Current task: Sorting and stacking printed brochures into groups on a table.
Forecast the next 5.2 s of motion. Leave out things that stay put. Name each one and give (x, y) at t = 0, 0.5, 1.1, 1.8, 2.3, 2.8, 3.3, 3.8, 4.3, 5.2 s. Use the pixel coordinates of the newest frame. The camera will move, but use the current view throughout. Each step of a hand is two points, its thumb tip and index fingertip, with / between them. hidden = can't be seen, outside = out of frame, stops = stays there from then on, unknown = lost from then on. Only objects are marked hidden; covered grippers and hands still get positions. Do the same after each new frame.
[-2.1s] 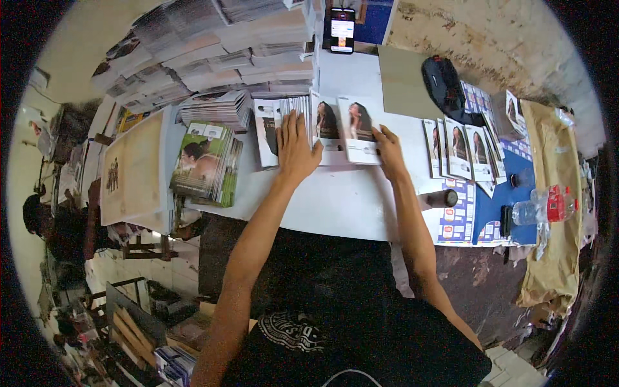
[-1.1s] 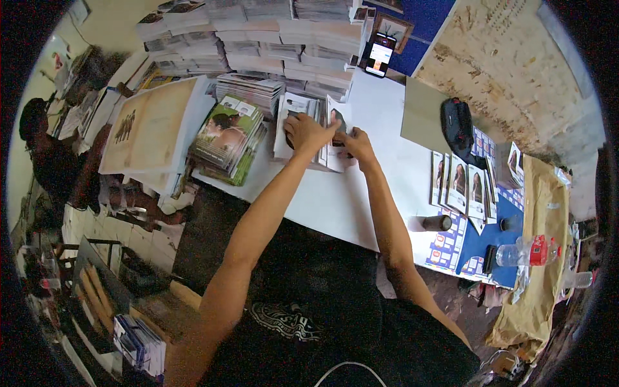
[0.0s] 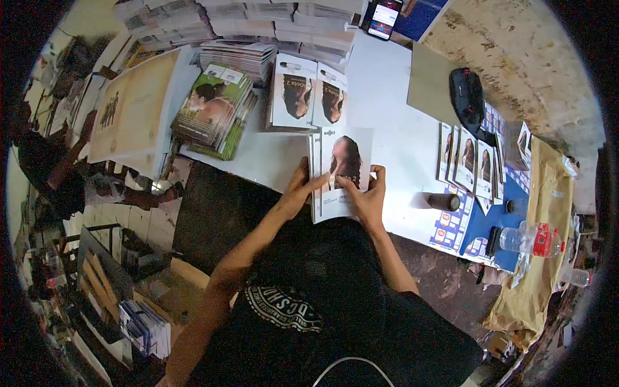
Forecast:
stack of white brochures: (342, 174) (334, 176) (332, 175) (331, 177) (335, 179) (334, 177) (332, 182) (332, 176) (299, 173) (319, 174)
left hand: (326, 170)/(322, 154) (311, 171)/(304, 156) (309, 170)/(301, 155) (312, 169)/(304, 155) (316, 171)/(308, 160) (311, 166)/(305, 156) (311, 172)/(304, 155) (304, 164)/(302, 156) (288, 160)/(284, 150) (301, 170)/(292, 152)
right hand: (342, 175)/(363, 161) (346, 176)/(346, 183) (354, 170)/(350, 168) (349, 175)/(350, 172) (348, 176)/(348, 174) (353, 173)/(353, 171) (343, 181)/(345, 173) (347, 175)/(347, 176) (379, 159)/(413, 134) (348, 168)/(347, 165)

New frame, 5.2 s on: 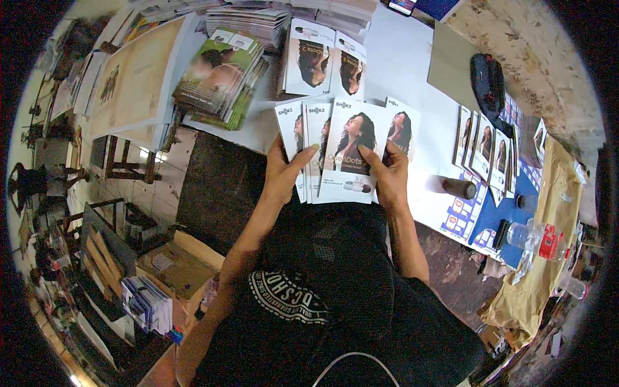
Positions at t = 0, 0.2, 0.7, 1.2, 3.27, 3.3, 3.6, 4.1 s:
left hand: (314, 145)/(304, 125) (311, 144)/(301, 125) (308, 140)/(294, 122) (303, 137)/(294, 124) (306, 144)/(303, 132) (308, 146)/(304, 134) (298, 135)/(303, 129) (294, 133)/(297, 126)
right hand: (364, 146)/(363, 143) (366, 146)/(366, 141) (368, 147)/(373, 132) (370, 145)/(374, 138) (355, 152)/(358, 143) (350, 155)/(353, 146) (362, 148)/(367, 141) (367, 144)/(369, 138)

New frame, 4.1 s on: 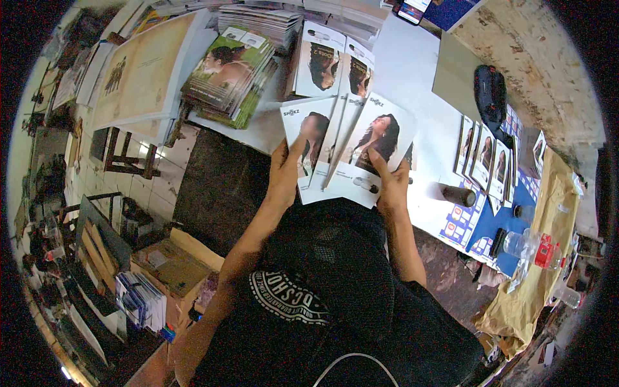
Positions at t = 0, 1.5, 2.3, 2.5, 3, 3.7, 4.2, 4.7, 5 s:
stack of white brochures: (343, 149) (282, 152) (277, 159) (292, 143) (342, 105) (294, 127) (304, 133) (321, 143) (330, 146)
fanned bunch of white brochures: (482, 154) (482, 154) (491, 151) (499, 135) (301, 118) hidden hidden hidden hidden
left hand: (301, 135)/(304, 127) (271, 148)/(270, 137) (267, 153)/(267, 145) (283, 138)/(282, 127) (281, 128)/(285, 115) (290, 141)/(277, 118) (303, 136)/(293, 116) (299, 144)/(298, 136) (308, 143)/(301, 131)
right hand: (373, 148)/(375, 142) (514, 159)/(525, 155) (485, 156)/(492, 146) (502, 145)/(505, 130) (302, 158)/(309, 114) (322, 152)/(335, 103) (319, 139)/(342, 121) (369, 140)/(365, 142) (354, 145)/(361, 133)

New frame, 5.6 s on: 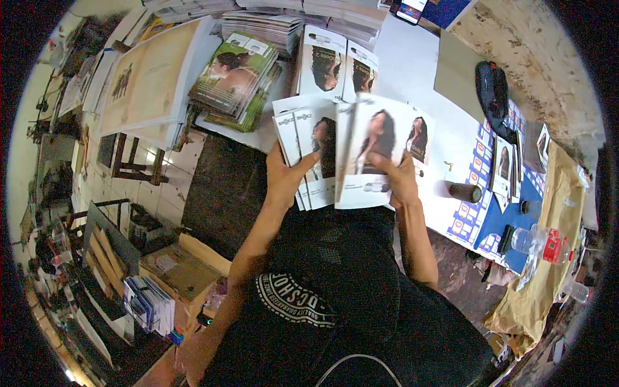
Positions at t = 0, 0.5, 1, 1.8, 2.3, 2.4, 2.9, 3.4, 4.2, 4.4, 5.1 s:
stack of white brochures: (339, 152) (342, 152) (321, 143) (338, 148) (338, 158) (340, 157) (289, 148) (416, 156) (412, 151) (413, 154) (420, 153)
left hand: (318, 151)/(306, 133) (317, 151)/(309, 137) (303, 142)/(287, 128) (302, 134)/(294, 122) (317, 142)/(315, 132) (312, 139)/(315, 132) (257, 132)/(268, 125) (417, 121)/(418, 125) (407, 137)/(411, 134) (409, 140)/(412, 132) (408, 134)/(409, 130)
right hand: (370, 155)/(373, 144) (369, 151)/(369, 145) (388, 160)/(396, 139) (380, 147)/(384, 135) (357, 160)/(365, 141) (358, 158)/(367, 140) (458, 150)/(450, 142) (439, 146)/(435, 138) (438, 154)/(432, 161) (458, 156)/(449, 155) (444, 157)/(448, 155)

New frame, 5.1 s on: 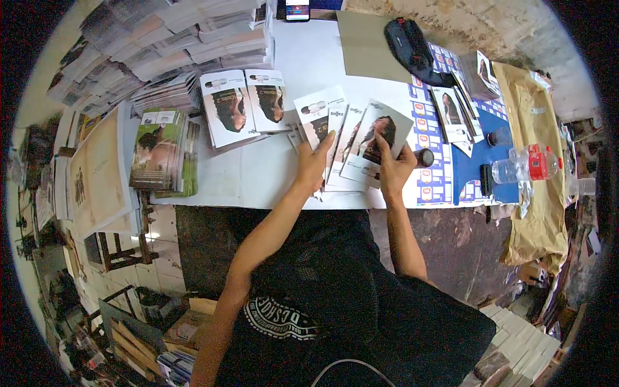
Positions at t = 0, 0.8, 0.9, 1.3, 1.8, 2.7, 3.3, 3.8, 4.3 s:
stack of white brochures: (353, 143) (340, 133) (338, 132) (349, 134) (336, 136) (347, 131) (330, 146) (328, 155) (321, 151)
white brochure: (450, 113) (450, 113) (449, 114) (444, 116) (368, 120) hidden hidden hidden hidden
left hand: (333, 132)/(334, 127) (333, 140)/(331, 134) (329, 138)/(329, 132) (338, 139)/(339, 136) (331, 132)/(332, 129) (314, 131)/(324, 132) (321, 141)/(289, 130) (339, 145)/(330, 147) (314, 188)/(310, 152)
right hand: (378, 136)/(383, 131) (386, 106)/(406, 84) (436, 75)/(448, 63) (456, 117)/(457, 119) (350, 149)/(361, 129) (372, 133)/(384, 110) (345, 147)/(365, 125) (344, 154)/(356, 131) (354, 173)/(353, 121)

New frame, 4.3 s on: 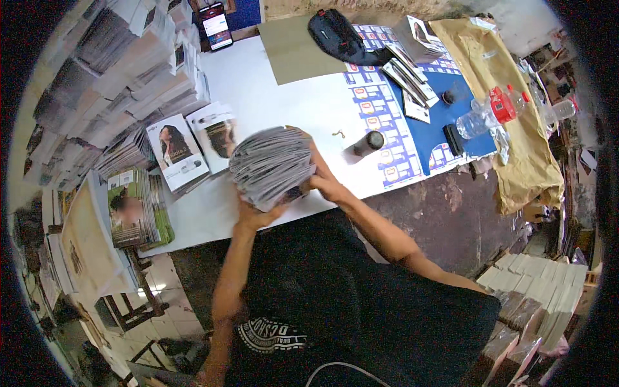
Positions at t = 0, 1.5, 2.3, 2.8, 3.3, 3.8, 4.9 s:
stack of white brochures: (273, 166) (263, 168) (275, 175) (263, 166) (270, 171) (265, 163) (282, 209)
left hand: (281, 202)/(266, 169) (266, 181)/(255, 149) (277, 199)/(247, 178) (260, 207)/(230, 174) (277, 197)/(229, 176) (265, 190)/(246, 177) (261, 223)/(268, 219)
right hand: (304, 180)/(291, 129) (295, 198)/(294, 127) (293, 188)/(288, 161) (287, 185)/(280, 167) (283, 191)/(285, 158) (279, 182)/(280, 168) (294, 169)/(278, 185)

